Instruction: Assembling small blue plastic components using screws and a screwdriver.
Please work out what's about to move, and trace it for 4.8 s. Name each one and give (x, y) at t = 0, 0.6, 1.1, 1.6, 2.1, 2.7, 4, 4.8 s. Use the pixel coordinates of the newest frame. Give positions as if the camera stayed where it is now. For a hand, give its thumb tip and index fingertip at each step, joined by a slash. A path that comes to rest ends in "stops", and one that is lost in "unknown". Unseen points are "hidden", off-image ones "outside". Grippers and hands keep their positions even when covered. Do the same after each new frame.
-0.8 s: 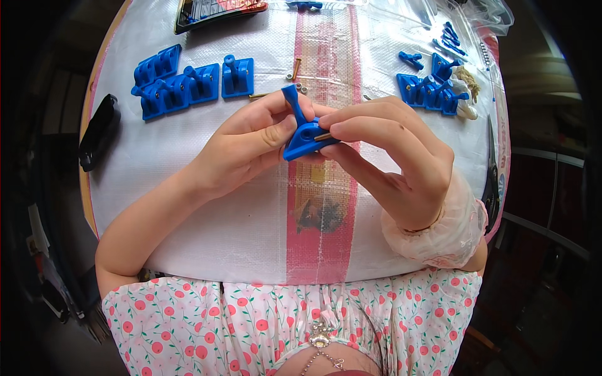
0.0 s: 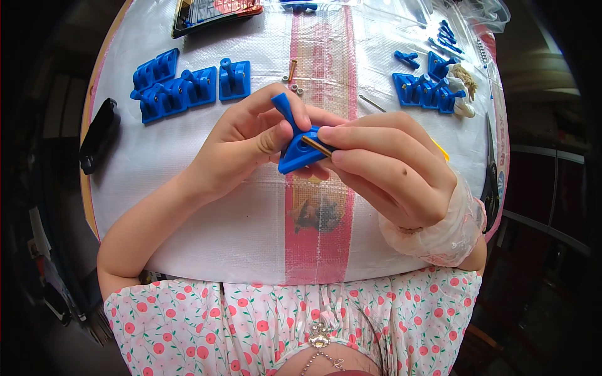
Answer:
blue plastic base with lever: (301, 149) (291, 169) (295, 155) (296, 162) (289, 168) (287, 168) (304, 145) (305, 159)
long brass screw: (317, 146) (299, 174) (312, 157) (312, 162) (309, 173) (306, 177) hidden hidden
left hand: (284, 122)/(305, 121) (293, 158)/(289, 146) (284, 135)/(309, 133) (288, 142)/(298, 144) (288, 150)/(291, 145) (277, 154)/(292, 152) (296, 143)/(314, 124) (302, 157)/(323, 137)
right hand: (336, 176)/(344, 148) (330, 191)/(330, 172) (345, 191)/(334, 158) (345, 193)/(335, 165) (332, 196)/(327, 174) (335, 200)/(329, 171) (332, 170)/(331, 149) (320, 170)/(327, 144)

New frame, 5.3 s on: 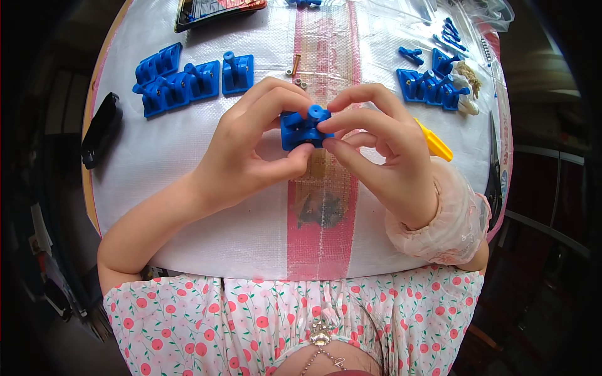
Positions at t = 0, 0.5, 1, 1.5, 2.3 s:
blue plastic base with lever: (305, 130) (317, 141) (312, 156) (316, 141) (325, 168)
left hand: (307, 146)/(312, 113) (295, 146)/(316, 115) (288, 154)/(299, 142) (291, 127)/(296, 123) (312, 174)/(316, 160)
right hand: (333, 145)/(325, 131) (323, 181)/(331, 107) (326, 204)/(348, 187) (330, 188)/(348, 178) (392, 112)/(394, 95)

